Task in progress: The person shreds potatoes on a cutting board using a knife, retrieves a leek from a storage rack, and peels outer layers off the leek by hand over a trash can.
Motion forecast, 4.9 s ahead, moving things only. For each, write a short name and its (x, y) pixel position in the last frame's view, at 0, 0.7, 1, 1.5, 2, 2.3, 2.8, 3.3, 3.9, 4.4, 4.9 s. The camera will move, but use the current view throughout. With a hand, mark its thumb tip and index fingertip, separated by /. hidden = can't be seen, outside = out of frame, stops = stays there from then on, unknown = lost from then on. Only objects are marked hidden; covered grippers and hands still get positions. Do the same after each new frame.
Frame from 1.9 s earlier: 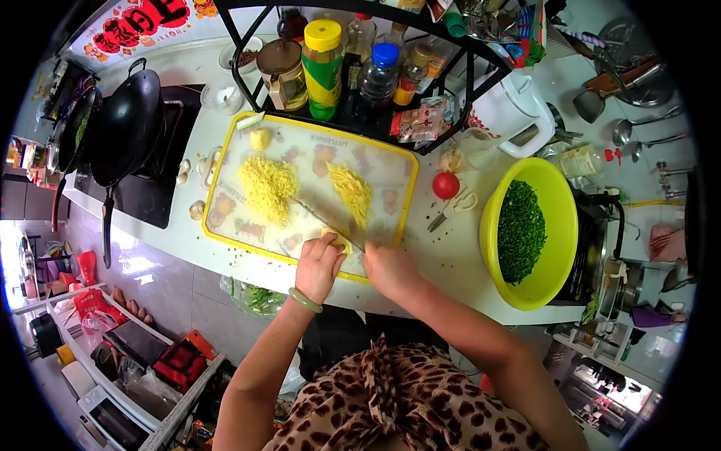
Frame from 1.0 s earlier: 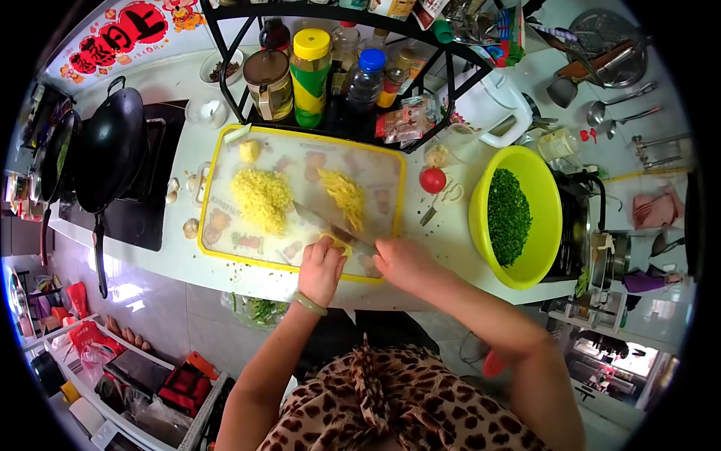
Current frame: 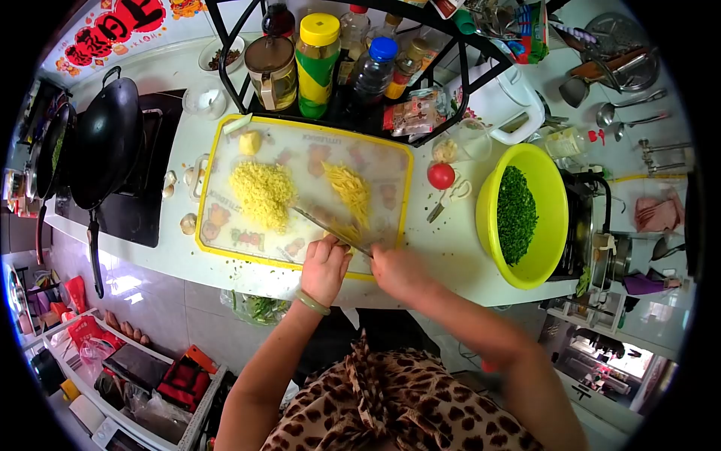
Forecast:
steel cleaver: (333, 231) (330, 226) (342, 223) (346, 239) (338, 224) (344, 240) (335, 225) (329, 234) (339, 239) (336, 239) (333, 230)
right hand: (369, 246)/(371, 245) (357, 244)/(361, 243) (370, 238)/(382, 240) (376, 250)/(389, 251) (364, 239)/(373, 240) (377, 249)/(388, 249) (363, 239)/(373, 241) (361, 249)/(368, 249) (372, 253)/(380, 253) (371, 248)/(379, 249) (360, 241)/(367, 242)

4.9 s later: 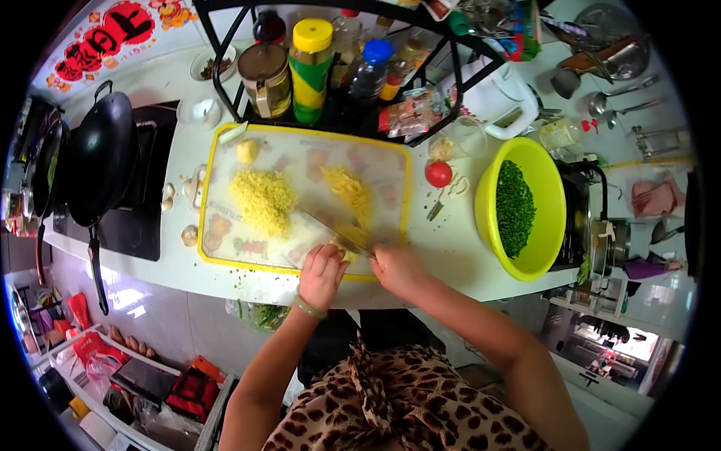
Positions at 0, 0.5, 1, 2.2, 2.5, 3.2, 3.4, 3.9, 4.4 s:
steel cleaver: (336, 233) (345, 246) (337, 231) (338, 246) (334, 245) (339, 248) (332, 244) (342, 245) (334, 228)
right hand: (363, 243)/(371, 243) (378, 256)/(387, 255) (363, 246)/(370, 246) (373, 255)/(384, 254) (376, 254)/(379, 252) (380, 256)/(384, 256) (371, 252)/(374, 252) (374, 253)/(384, 252) (360, 242)/(370, 241)

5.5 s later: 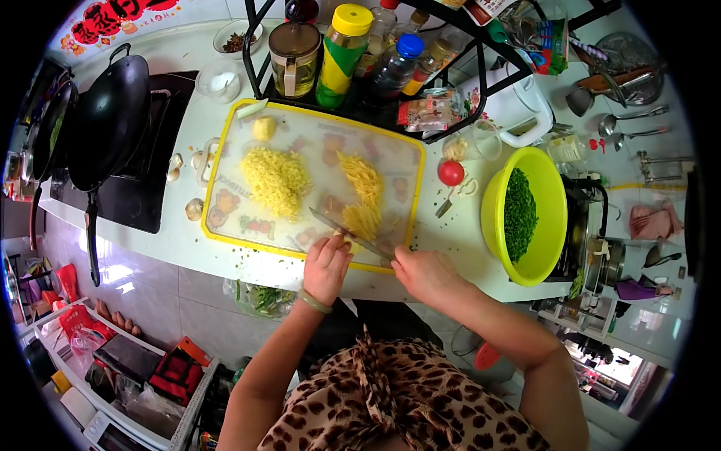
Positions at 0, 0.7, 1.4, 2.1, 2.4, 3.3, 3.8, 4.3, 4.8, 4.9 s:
steel cleaver: (351, 236) (341, 218) (340, 227) (348, 237) (339, 228) (341, 222) (341, 233) (344, 231) (335, 226) (339, 221)
right hand: (387, 249)/(395, 245) (369, 230)/(378, 230) (368, 241)/(375, 240) (386, 248)/(391, 247) (370, 241)/(376, 239) (368, 233)/(376, 233) (376, 243)/(383, 241) (375, 240)/(384, 239) (362, 239)/(370, 238) (365, 233)/(373, 232)

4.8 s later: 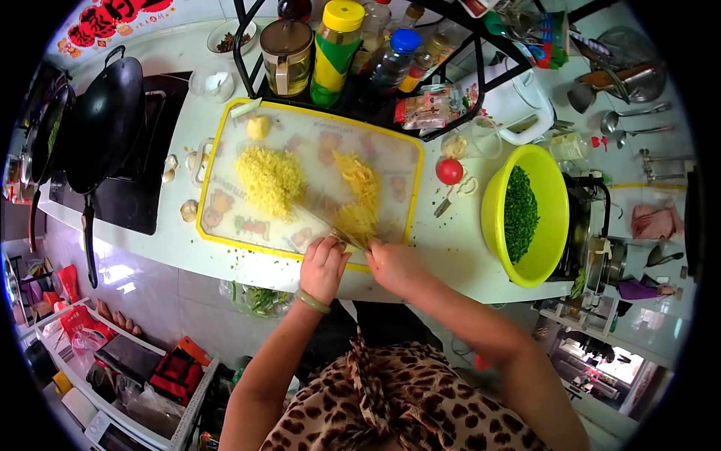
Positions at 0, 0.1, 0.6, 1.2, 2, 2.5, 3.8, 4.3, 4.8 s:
right hand: (358, 240)/(366, 238) (361, 234)/(370, 232) (373, 245)/(384, 243) (368, 240)/(378, 240) (365, 242)/(375, 240) (353, 239)/(360, 238) (346, 238)/(356, 237) (357, 240)/(363, 238) (372, 227)/(380, 225)

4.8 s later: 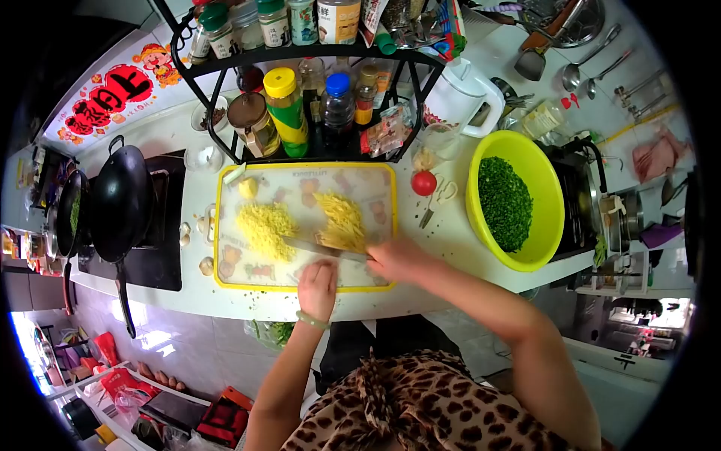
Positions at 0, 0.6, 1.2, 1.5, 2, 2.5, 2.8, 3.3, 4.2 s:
steel cleaver: (327, 250) (335, 267) (349, 273) (347, 283) (382, 275) (395, 203) (386, 177) (387, 200) hidden
left hand: (323, 255)/(323, 251) (345, 296)/(350, 264) (336, 274)/(339, 234) (344, 263)/(343, 231) (308, 205)/(309, 192) (313, 273)/(308, 240) (286, 352)/(277, 336) (308, 443)/(299, 438) outside
right hand: (361, 245)/(368, 243) (379, 262)/(378, 254) (385, 267)/(384, 258) (378, 272)/(375, 264) (409, 295)/(417, 283) (397, 238)/(405, 225) (378, 207)/(380, 196) (363, 285)/(351, 277) outside

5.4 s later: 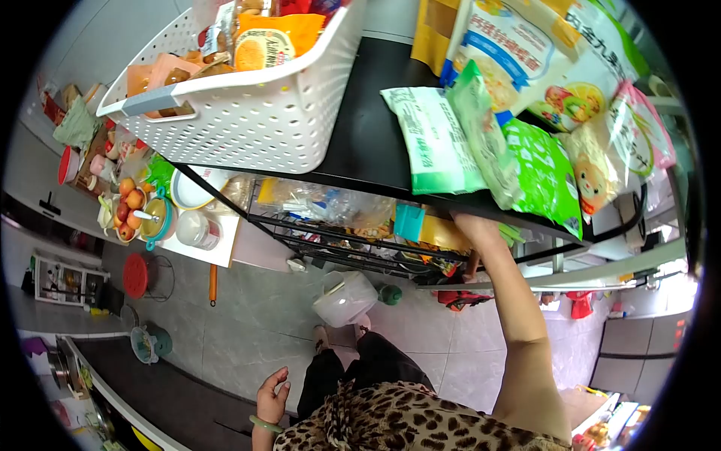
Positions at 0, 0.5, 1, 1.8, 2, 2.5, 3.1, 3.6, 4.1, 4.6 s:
long green leek: (507, 233) (478, 212) (486, 229) (367, 235) (334, 267) (229, 283) (135, 340) (119, 339) (113, 337) (106, 340)
left hand: (278, 367)/(274, 352) (318, 331)/(326, 309) (375, 261)/(380, 225) (347, 290)/(359, 279) (335, 271)/(330, 234) (218, 303)/(212, 291) (124, 339)/(118, 334) (90, 342)/(90, 336) (99, 327)/(99, 328) (93, 337)/(93, 336)
right hand: (441, 182)/(448, 163) (459, 199)/(470, 183) (469, 210)/(476, 191) (409, 229)/(399, 209) (362, 245)/(350, 234) (210, 335)/(190, 328) (144, 343)/(134, 332) (112, 327)/(115, 330) (97, 327)/(95, 325) (93, 337)/(93, 333)

